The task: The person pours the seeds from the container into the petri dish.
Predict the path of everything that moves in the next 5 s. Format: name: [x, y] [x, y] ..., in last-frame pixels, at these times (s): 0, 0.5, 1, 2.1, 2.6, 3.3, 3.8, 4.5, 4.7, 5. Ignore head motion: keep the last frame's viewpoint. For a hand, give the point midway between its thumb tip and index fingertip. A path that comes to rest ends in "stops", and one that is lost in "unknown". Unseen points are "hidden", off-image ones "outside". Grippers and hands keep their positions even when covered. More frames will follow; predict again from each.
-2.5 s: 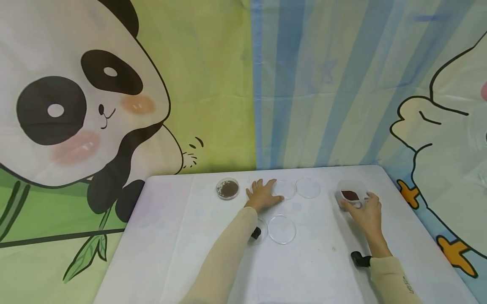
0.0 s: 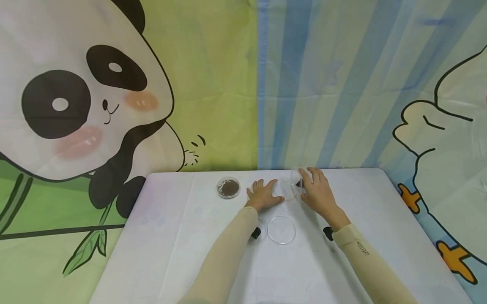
clear plastic seed container: [300, 184] [298, 184] [298, 183] [298, 184] [298, 184] [297, 184] [300, 183] [316, 185] [318, 186] [320, 186]
right hand: [301, 183] [299, 183] [298, 183] [298, 183] [298, 182] [298, 182] [303, 182] [323, 186] [327, 188] [330, 190]

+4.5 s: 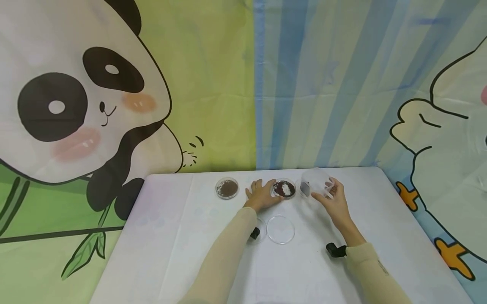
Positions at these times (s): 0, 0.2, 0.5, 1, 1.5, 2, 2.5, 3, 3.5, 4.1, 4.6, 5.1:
clear plastic seed container: [314, 184] [316, 185] [318, 185] [337, 188] [352, 196] stops
right hand: [322, 185] [325, 187] [328, 189] [345, 189] [360, 196] [359, 197] [360, 196] [353, 183] [318, 185] [312, 189] stops

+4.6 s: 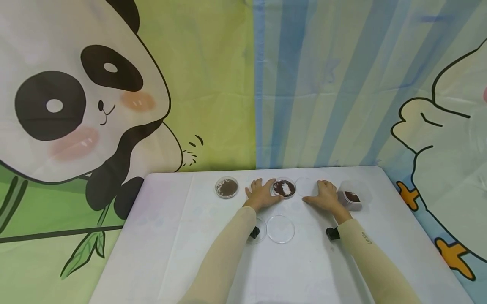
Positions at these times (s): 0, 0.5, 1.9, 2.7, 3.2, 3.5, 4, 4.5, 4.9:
clear petri dish lid: [307, 187] [307, 187] [300, 183] [287, 183] [283, 185] stops
right hand: [311, 190] [311, 188] [295, 181] [285, 180] [280, 181] [279, 182] [279, 184] [287, 187] [292, 200]

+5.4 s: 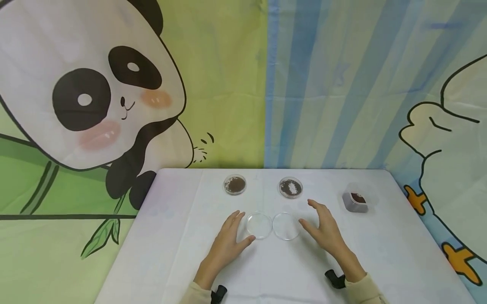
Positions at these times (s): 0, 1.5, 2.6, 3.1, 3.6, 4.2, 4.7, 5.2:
clear plastic seed container: [358, 198] [357, 197] [332, 194] [305, 201] [285, 210] [273, 213] stops
right hand: [304, 211] [364, 199] [335, 196] [307, 204] [288, 212] [275, 216] [271, 218] [269, 219]

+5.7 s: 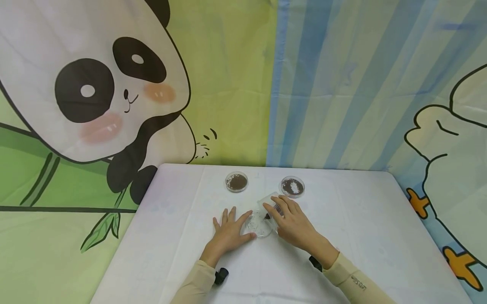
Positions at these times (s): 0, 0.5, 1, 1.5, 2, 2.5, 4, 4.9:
clear plastic seed container: [271, 211] [271, 212] [271, 212] [271, 211] [272, 210] [274, 213] [327, 201] [348, 198]
right hand: [270, 217] [270, 216] [270, 217] [270, 216] [271, 215] [274, 216] [334, 205] [354, 200]

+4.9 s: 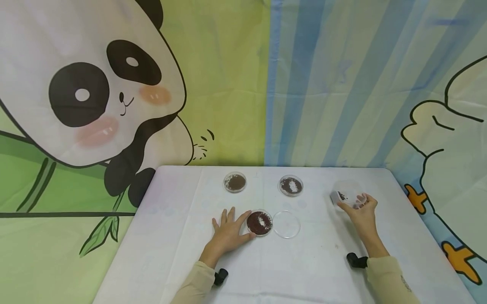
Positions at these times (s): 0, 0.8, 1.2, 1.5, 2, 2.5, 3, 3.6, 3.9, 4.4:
clear petri dish lid: [286, 224] [286, 224] [286, 224] [286, 224] [286, 224] [286, 224] [287, 222] [287, 218] [280, 216] [268, 217]
right hand: [352, 198] [356, 192] [338, 188] [322, 195] [294, 221] [290, 226] [290, 223] [283, 217] [276, 216] [266, 215]

